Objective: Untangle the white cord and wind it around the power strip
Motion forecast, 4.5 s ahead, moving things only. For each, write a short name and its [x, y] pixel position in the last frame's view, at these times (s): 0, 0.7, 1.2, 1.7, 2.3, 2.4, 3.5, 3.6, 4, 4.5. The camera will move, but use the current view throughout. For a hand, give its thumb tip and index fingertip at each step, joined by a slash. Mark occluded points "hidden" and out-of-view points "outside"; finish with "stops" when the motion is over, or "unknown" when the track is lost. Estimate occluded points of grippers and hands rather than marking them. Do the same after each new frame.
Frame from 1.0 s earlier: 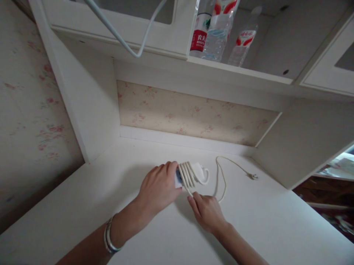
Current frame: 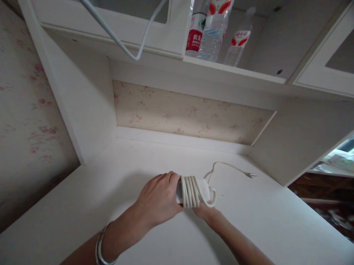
white power strip with cord: [188, 191] [200, 215] [190, 182] [197, 209] [191, 179] [182, 168] [198, 196] [192, 184] [185, 169] [195, 198]
left hand: [178, 199]/[179, 187] [182, 226]/[191, 206] [176, 189]/[182, 176] [184, 205]/[189, 202] [178, 188]/[180, 179] [171, 175]/[173, 169] [184, 202]/[188, 195] [180, 190]/[183, 183] [176, 173]/[179, 170] [183, 196]/[187, 195]
right hand: [184, 191]/[184, 196] [202, 176]/[204, 186] unknown

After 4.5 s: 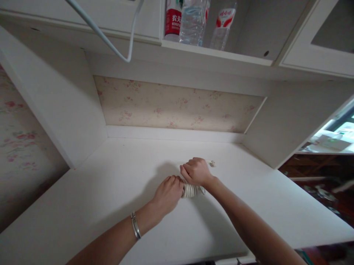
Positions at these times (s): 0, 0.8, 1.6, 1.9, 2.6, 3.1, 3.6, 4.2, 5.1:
white power strip with cord: [189, 190] [188, 180] [178, 175] [176, 177] [177, 178] [176, 180] [173, 180] [172, 183] [173, 184]
left hand: [177, 189]/[181, 188] [173, 184]/[177, 183] [168, 182]/[170, 172] [167, 184]/[170, 173] [174, 180]/[175, 170] [176, 182]/[177, 176] [179, 181]/[177, 176] [179, 184]/[172, 175] [180, 186]/[171, 177]
right hand: [182, 167]/[187, 173] [184, 174]/[184, 179] [175, 190]/[177, 202] [176, 193]/[174, 193] [186, 188]/[183, 189] [186, 192]/[182, 195] [182, 190]/[180, 195] [183, 183]/[183, 192] [185, 177]/[184, 186]

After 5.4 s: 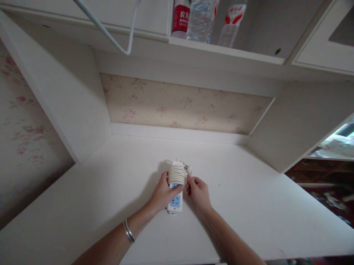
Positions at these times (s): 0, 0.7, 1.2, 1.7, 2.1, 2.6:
white power strip with cord: [176, 183] [179, 181] [192, 178] [210, 164] [217, 158] [218, 158]
left hand: [183, 185]/[174, 175] [183, 183]/[176, 175] [187, 168]/[188, 182] [175, 179]/[176, 184] [169, 184]/[170, 190] [169, 187]/[170, 192]
right hand: [190, 175]/[188, 185] [188, 175]/[186, 184] [187, 182]/[195, 177] [205, 164]/[213, 164] [214, 160]/[218, 161] [214, 160]/[222, 159]

